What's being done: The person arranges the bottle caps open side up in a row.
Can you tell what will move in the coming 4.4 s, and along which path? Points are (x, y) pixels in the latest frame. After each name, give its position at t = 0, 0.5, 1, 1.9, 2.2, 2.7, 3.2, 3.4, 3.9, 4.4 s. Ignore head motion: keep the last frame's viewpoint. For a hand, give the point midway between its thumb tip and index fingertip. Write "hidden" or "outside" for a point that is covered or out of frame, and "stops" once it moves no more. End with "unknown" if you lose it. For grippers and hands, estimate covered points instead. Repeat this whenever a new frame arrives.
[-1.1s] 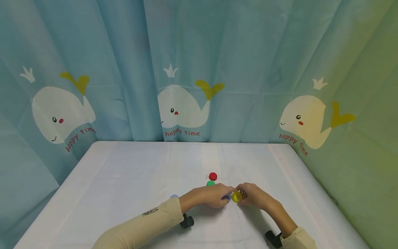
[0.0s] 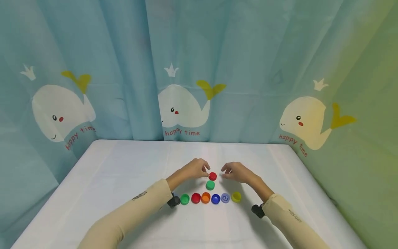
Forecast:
red bottle cap: (213, 176) (213, 176) (213, 176) (212, 175) (212, 173) (214, 164) (213, 160) (213, 159) (211, 164) (217, 166)
left hand: (210, 175) (210, 176) (212, 177) (212, 177) (212, 175) (214, 163) (213, 159) (213, 159) (211, 162) (216, 166)
right hand: (223, 176) (219, 177) (217, 177) (214, 178) (214, 176) (214, 167) (214, 160) (214, 159) (213, 165) (217, 169)

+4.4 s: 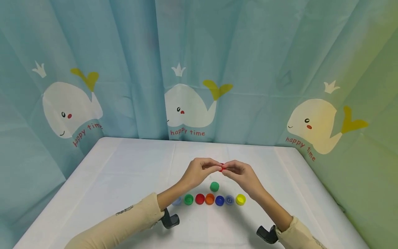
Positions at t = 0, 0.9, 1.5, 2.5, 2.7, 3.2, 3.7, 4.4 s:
red bottle cap: (222, 167) (227, 181) (234, 188) (249, 193) (251, 194) (250, 198) stops
left hand: (222, 168) (224, 177) (228, 186) (244, 195) (246, 196) (245, 197) (244, 195) (215, 178)
right hand: (222, 170) (228, 183) (235, 189) (250, 195) (252, 197) (251, 201) (250, 201) (236, 181)

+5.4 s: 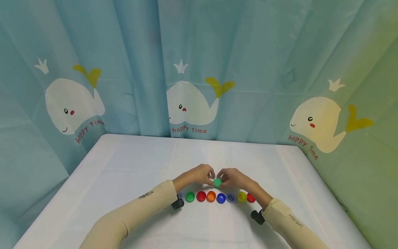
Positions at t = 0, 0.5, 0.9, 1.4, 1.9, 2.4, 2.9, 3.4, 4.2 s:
green bottle cap: (217, 183) (217, 182) (218, 176) (218, 170) (223, 167) (232, 169) (244, 176) (255, 183) (262, 193)
left hand: (214, 183) (215, 184) (217, 178) (217, 171) (221, 167) (230, 168) (240, 173) (249, 182) (258, 194)
right hand: (218, 183) (217, 185) (217, 179) (219, 173) (223, 171) (234, 173) (244, 178) (254, 185) (264, 197)

